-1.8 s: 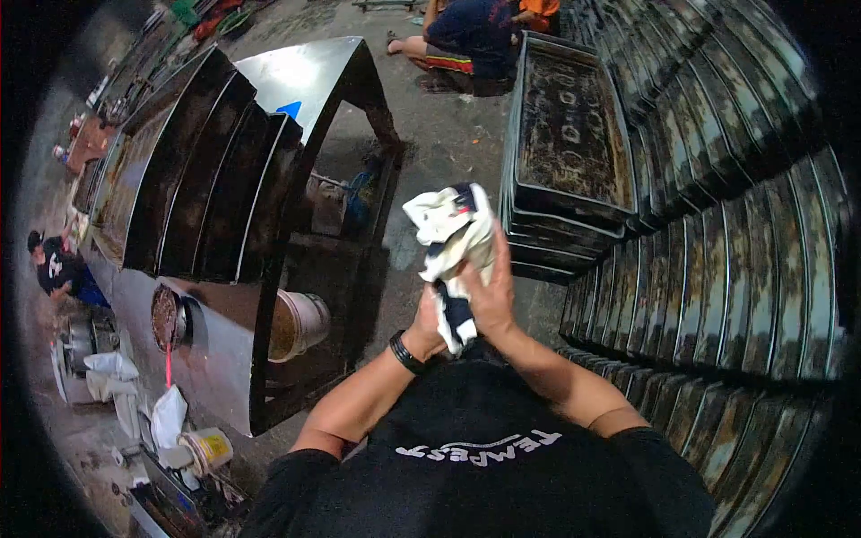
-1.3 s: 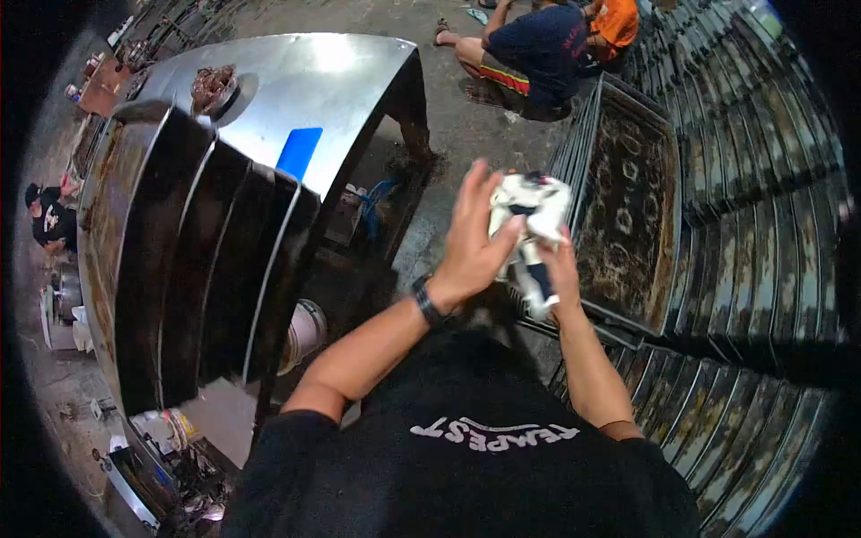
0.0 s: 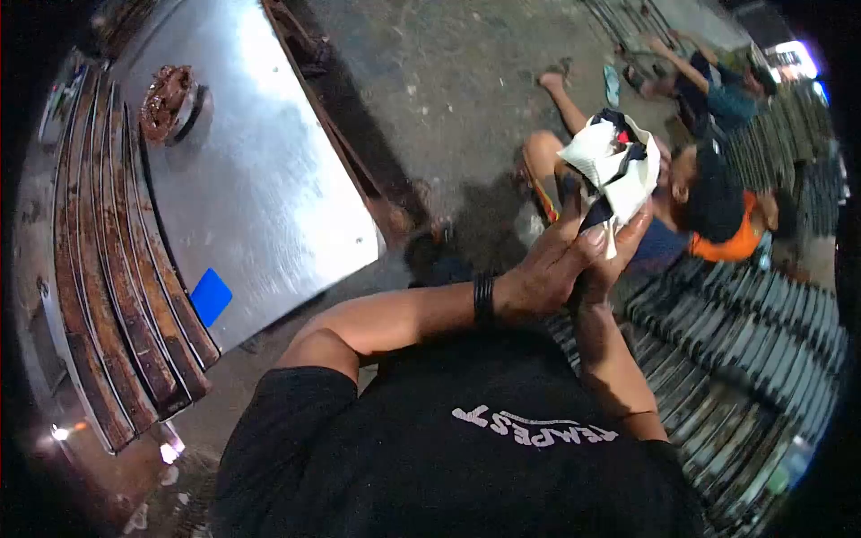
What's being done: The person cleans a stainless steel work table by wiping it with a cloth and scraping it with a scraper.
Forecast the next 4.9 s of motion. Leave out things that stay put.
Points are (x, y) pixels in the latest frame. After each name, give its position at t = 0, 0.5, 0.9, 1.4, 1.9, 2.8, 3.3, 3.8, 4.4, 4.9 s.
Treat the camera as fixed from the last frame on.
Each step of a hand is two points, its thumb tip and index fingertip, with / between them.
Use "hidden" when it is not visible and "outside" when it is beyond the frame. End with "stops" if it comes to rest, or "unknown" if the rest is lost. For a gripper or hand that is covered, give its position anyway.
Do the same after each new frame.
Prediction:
stained white cloth pad: (612, 168) (561, 18) outside outside (305, 52) (491, 126) (512, 146) (450, 116) (419, 182) (419, 182)
left hand: (596, 258)/(609, 216) outside outside outside outside (507, 32)/(470, 42) (541, 127)/(515, 131) (486, 107)/(484, 122) (492, 166)/(508, 184) (515, 96)/(518, 100)
right hand: (606, 213)/(632, 184) outside outside outside outside (493, 32)/(464, 73) (486, 86)/(481, 106) (435, 88)/(426, 102) (405, 117)/(380, 129) (371, 65)/(360, 71)

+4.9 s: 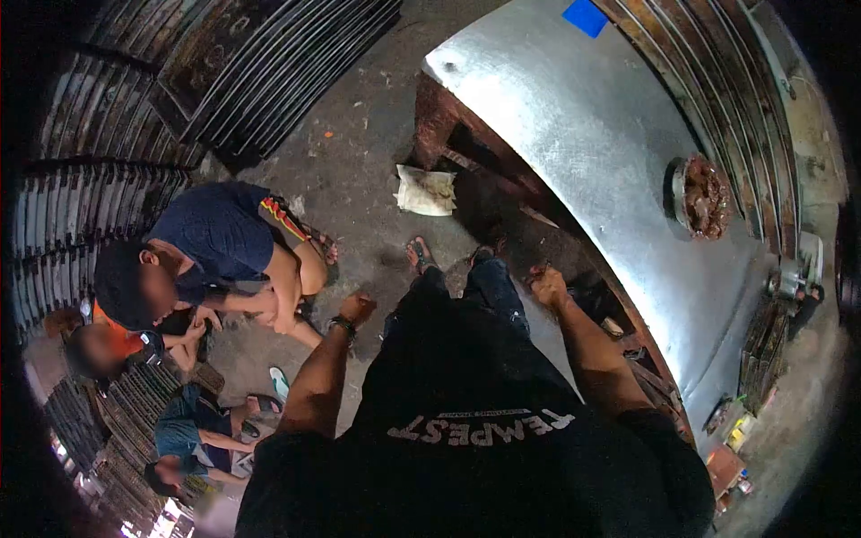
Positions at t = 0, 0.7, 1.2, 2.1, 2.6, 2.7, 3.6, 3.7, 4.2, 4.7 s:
left hand: (373, 304)/(368, 303) (407, 272)/(397, 275) (646, 298)/(640, 292) (692, 445)/(691, 443) (701, 430)/(685, 435) (708, 441)/(693, 441) (713, 439)/(694, 445) (717, 473)/(697, 478) (668, 401)/(681, 391) (743, 353)/(728, 371)
right hand: (526, 278)/(534, 270) (641, 276)/(643, 262) (688, 306)/(692, 287) (686, 463)/(699, 430) (693, 441)/(703, 436) (685, 426)/(682, 422) (692, 435)/(702, 445) (685, 444)/(682, 452) (706, 504)/(718, 486) (720, 405)/(731, 383)

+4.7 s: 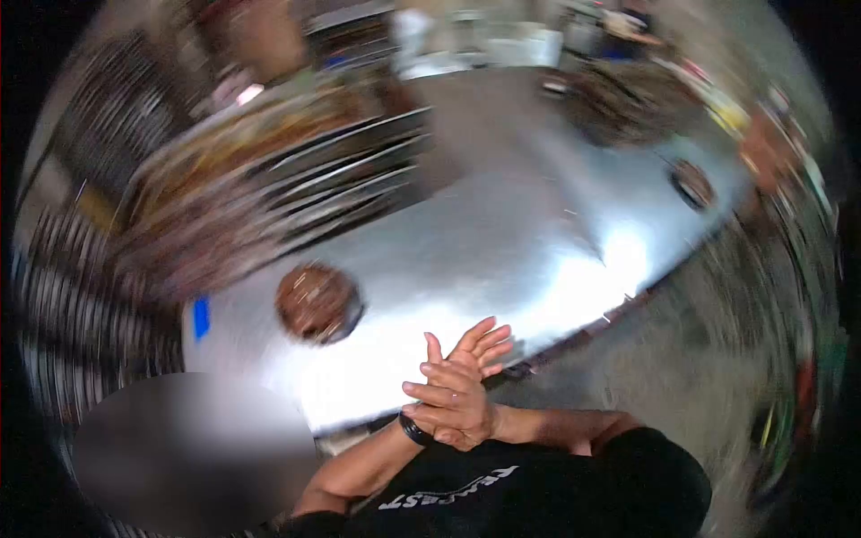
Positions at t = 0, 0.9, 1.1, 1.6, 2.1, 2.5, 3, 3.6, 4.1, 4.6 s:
left hand: (420, 334)/(492, 322) (347, 533)/(323, 537) outside outside outside outside outside outside (366, 523)/(368, 509) outside
right hand: (437, 434)/(409, 407) (321, 519)/(317, 521) outside outside outside (318, 537)/outside outside outside outside outside

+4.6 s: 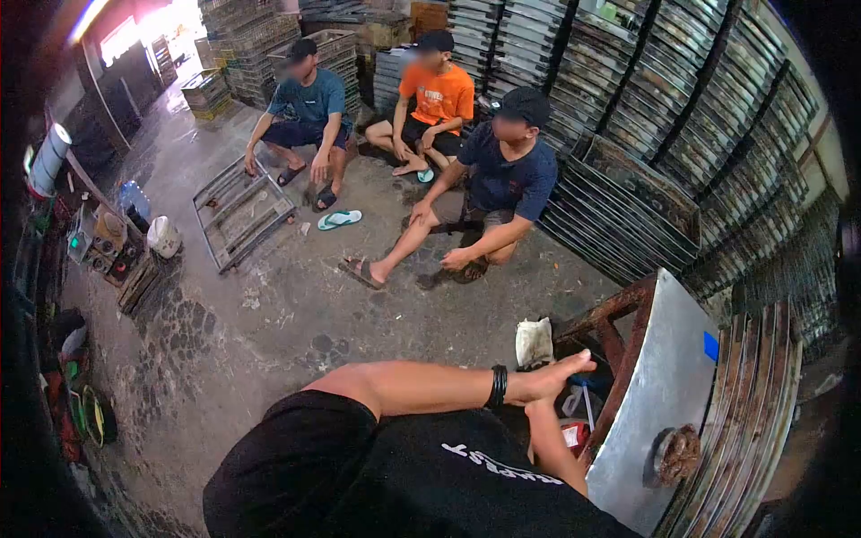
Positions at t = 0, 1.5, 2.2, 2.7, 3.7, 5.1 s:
left hand: (586, 354)/(595, 368) (591, 411)/(602, 381) (553, 342)/(556, 349) (565, 361)/(571, 348) (495, 378)/(486, 382) (573, 297)/(564, 290)
right hand: (551, 369)/(557, 339) (601, 386)/(567, 359) (609, 367)/(606, 342) (569, 355)/(575, 334) (668, 442)/(670, 435) (628, 458)/(635, 471)

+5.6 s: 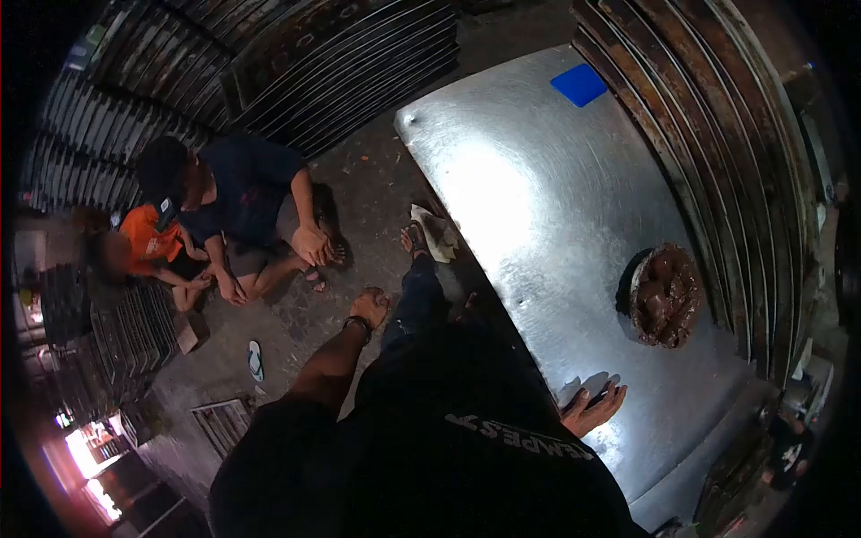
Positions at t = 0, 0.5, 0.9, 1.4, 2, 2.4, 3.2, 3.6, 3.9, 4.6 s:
left hand: (387, 299)/(379, 292) (372, 266)/(365, 259) (400, 305)/(391, 296) (405, 280)/(398, 271) (418, 274)/(411, 265) (396, 242)/(390, 238) (393, 274)/(387, 268) (412, 273)/(405, 266) (391, 258)/(387, 249) (378, 252)/(375, 248)

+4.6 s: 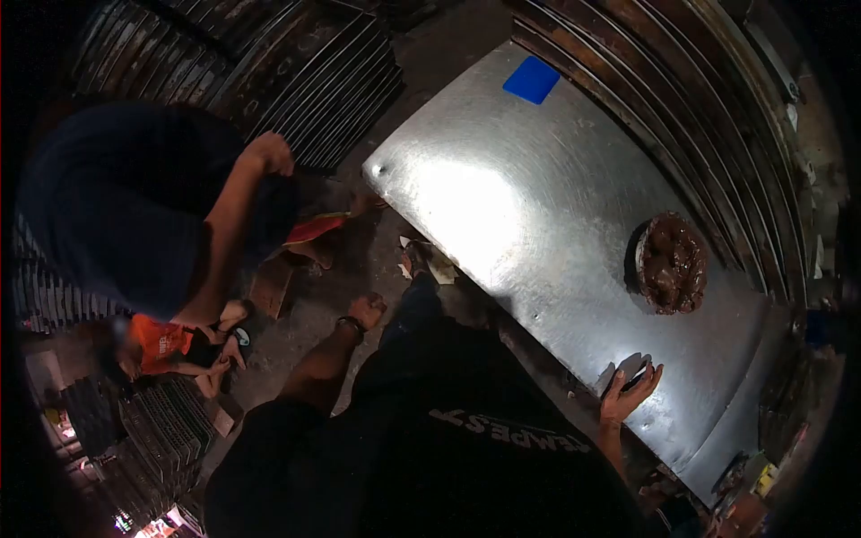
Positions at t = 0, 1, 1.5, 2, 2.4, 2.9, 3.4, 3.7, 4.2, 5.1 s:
left hand: (385, 303)/(380, 298) (398, 315)/(391, 308) (393, 322)/(386, 314) (365, 297)/(362, 290) (411, 334)/(407, 326) (400, 330)/(395, 320) (410, 319)/(403, 310) (397, 322)/(391, 313) (372, 283)/(366, 274) (410, 310)/(402, 298)

